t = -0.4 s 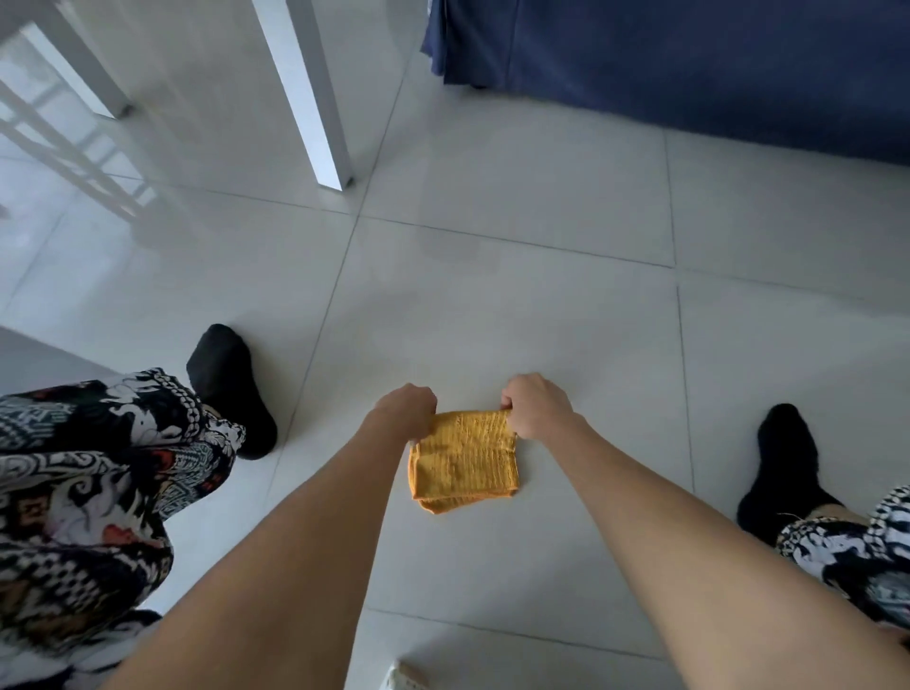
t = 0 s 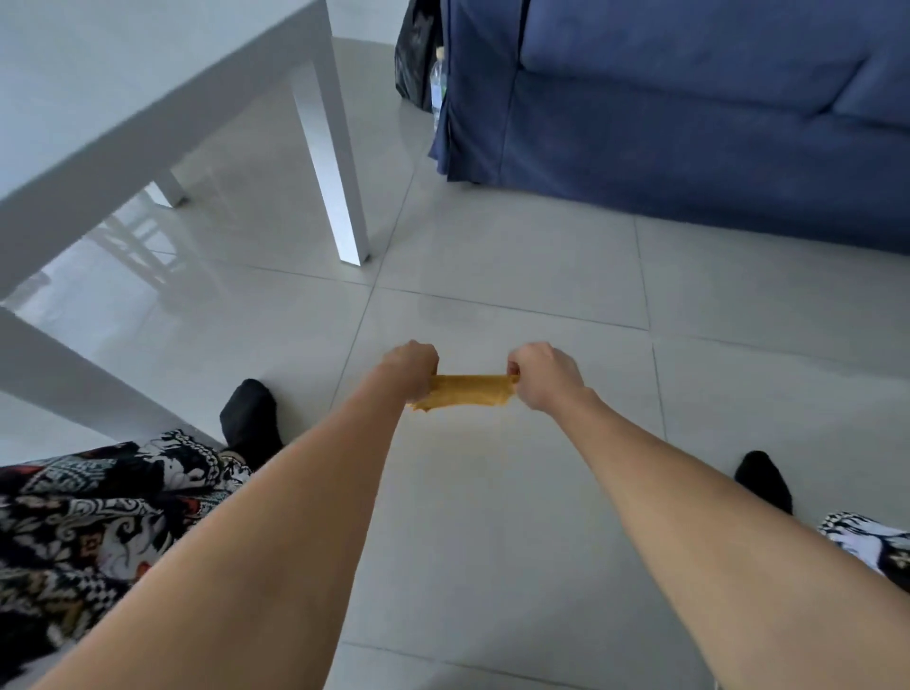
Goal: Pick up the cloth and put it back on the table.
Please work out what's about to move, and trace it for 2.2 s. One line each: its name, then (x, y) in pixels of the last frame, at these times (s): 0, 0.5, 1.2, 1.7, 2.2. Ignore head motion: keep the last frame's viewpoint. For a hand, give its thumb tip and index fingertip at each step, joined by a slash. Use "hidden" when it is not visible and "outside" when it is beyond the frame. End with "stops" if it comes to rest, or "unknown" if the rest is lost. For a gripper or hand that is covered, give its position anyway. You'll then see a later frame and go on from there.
folded yellow cloth: (466, 390) (415, 210) (119, 24) (82, 87) (73, 108)
left hand: (416, 386)/(426, 379) (356, 185)/(357, 179) outside outside (70, 100)/outside
right hand: (530, 377)/(512, 375) (498, 173)/(480, 171) outside outside (92, 62)/(79, 38)

